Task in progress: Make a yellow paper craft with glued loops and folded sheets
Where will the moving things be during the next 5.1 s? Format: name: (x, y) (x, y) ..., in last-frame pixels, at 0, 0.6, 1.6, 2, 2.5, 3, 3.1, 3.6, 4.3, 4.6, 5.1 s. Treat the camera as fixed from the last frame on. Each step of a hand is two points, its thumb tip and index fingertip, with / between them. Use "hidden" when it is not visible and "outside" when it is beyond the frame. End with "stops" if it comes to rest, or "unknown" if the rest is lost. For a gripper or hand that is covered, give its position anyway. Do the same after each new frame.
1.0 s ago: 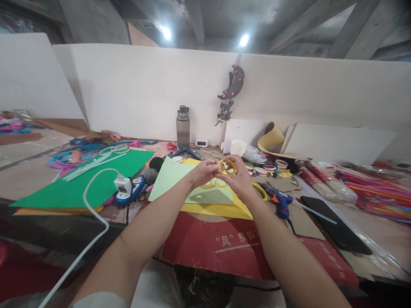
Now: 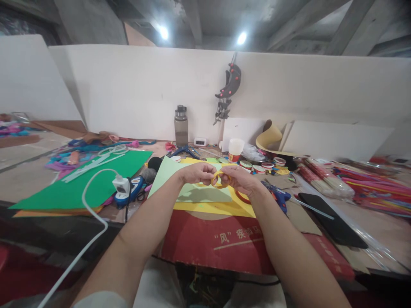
yellow paper loop: (220, 179) (221, 170) (225, 166) (216, 156) (225, 160) (225, 159) (226, 159) (226, 160) (227, 161) (223, 159) (222, 166)
left hand: (215, 177)/(213, 180) (215, 171)/(213, 173) (221, 169)/(220, 169) (213, 153)/(211, 155) (217, 158)/(217, 160) (224, 168)/(223, 166) (224, 169)/(223, 166) (223, 166)/(223, 167) (226, 167)/(225, 169) (222, 164)/(221, 166) (217, 171)/(218, 172)
right hand: (220, 169)/(223, 177) (227, 158)/(220, 167) (229, 158)/(226, 160) (220, 165)/(221, 159) (230, 159)/(232, 162) (227, 160)/(228, 161) (227, 159)/(229, 163) (228, 160)/(229, 164) (228, 160)/(231, 164) (227, 160)/(227, 162) (226, 164)/(229, 162)

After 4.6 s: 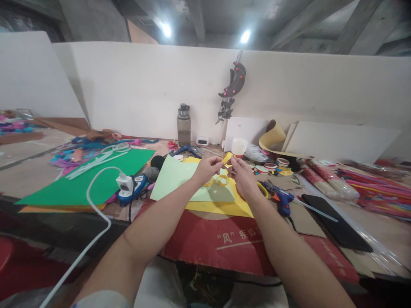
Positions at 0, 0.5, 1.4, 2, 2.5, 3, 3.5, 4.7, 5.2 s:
yellow paper loop: (227, 158) (225, 165) (225, 166) (226, 160) (228, 163) (228, 162) (228, 161) (221, 160) (218, 165)
left hand: (226, 163)/(225, 166) (220, 170)/(221, 172) (230, 165)/(224, 167) (229, 158)/(224, 165) (232, 163)/(230, 161) (232, 165)/(224, 166) (226, 155)/(224, 159) (218, 157)/(216, 160) (216, 156)/(214, 162)
right hand: (230, 160)/(230, 162) (229, 164)/(232, 162) (224, 165)/(229, 162) (228, 160)/(227, 159) (231, 159)/(228, 159) (226, 164)/(229, 159) (233, 158)/(230, 159) (232, 161)/(231, 155) (220, 169)/(222, 158)

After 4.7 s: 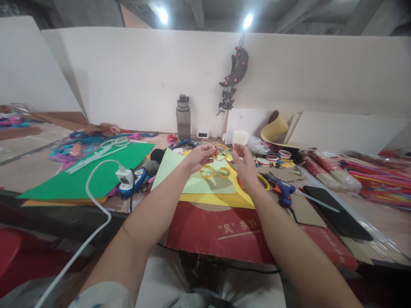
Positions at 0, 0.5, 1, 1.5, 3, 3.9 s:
yellow paper loop: (221, 152) (218, 157) (222, 161) (217, 164) (221, 158) (223, 157)
yellow paper loop: (207, 172) (207, 172) (207, 172) (211, 165) (217, 159) (219, 159)
yellow paper loop: (223, 172) (223, 172) (223, 172) (221, 168) (220, 160) (222, 160)
left hand: (218, 149)/(216, 152) (216, 148)/(214, 154) (210, 164)/(208, 160) (212, 177)/(216, 162) (219, 148)/(225, 145) (220, 149)/(226, 145)
right hand: (232, 152)/(232, 147) (220, 161)/(222, 150) (218, 166)/(224, 158) (214, 170)/(220, 161) (220, 165)/(221, 149) (220, 163)/(223, 148)

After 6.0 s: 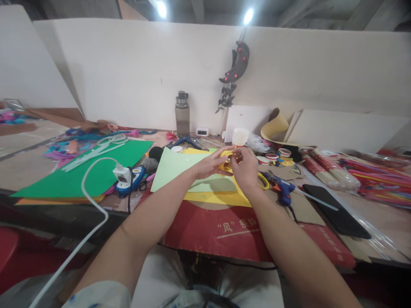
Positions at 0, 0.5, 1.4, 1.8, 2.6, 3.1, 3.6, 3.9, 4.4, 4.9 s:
yellow paper loop: (227, 158) (226, 160) (226, 159) (222, 162) (220, 161) (219, 161) (221, 158) (219, 161) stops
yellow paper loop: (224, 161) (223, 162) (221, 161) (216, 162) (214, 161) (213, 161) (215, 159) (212, 162) stops
yellow paper loop: (226, 162) (225, 162) (224, 161) (219, 163) (217, 162) (216, 161) (218, 159) (216, 162) stops
left hand: (230, 157)/(237, 148) (230, 160)/(237, 150) (223, 153)/(230, 159) (224, 159)/(222, 159) (226, 157)/(223, 158) (227, 157)/(222, 160) (226, 157)/(225, 158) stops
right hand: (233, 156)/(232, 154) (233, 156)/(230, 154) (232, 156)/(231, 154) (224, 157)/(224, 157) (222, 154)/(224, 159) (224, 158)/(225, 159) (224, 154)/(225, 156) (223, 156)/(224, 157) stops

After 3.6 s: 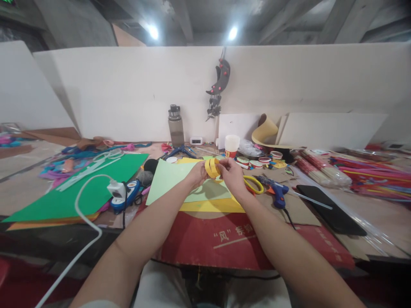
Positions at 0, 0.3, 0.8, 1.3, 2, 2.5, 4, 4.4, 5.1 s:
yellow paper loop: (215, 167) (213, 170) (215, 170) (213, 171) (213, 170) (211, 170) (210, 170) (208, 167) (207, 171)
right hand: (216, 163)/(219, 164) (216, 165)/(218, 166) (217, 165)/(219, 165) (218, 166)/(218, 166) (217, 165)/(218, 166) (216, 166)/(216, 167) (215, 164)/(214, 165) (204, 173)/(209, 158) (204, 175)/(207, 162)

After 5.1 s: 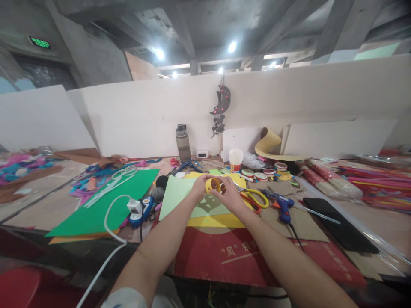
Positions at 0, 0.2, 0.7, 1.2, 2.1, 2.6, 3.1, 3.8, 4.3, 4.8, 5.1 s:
yellow paper loop: (214, 186) (215, 186) (220, 184) (219, 185) (220, 183) (221, 183) (222, 182) (219, 182) stops
yellow paper loop: (209, 186) (210, 186) (217, 185) (216, 185) (217, 184) (218, 183) (219, 182) (216, 182) stops
yellow paper loop: (212, 186) (212, 186) (218, 185) (218, 185) (219, 184) (220, 183) (220, 182) (218, 182) stops
left hand: (214, 181)/(214, 177) (215, 181)/(215, 178) (216, 175)/(224, 176) (217, 179)/(221, 175) (216, 175)/(221, 173) (215, 174)/(221, 171) (214, 172)/(223, 170) (211, 171)/(221, 174) (212, 171)/(224, 178) stops

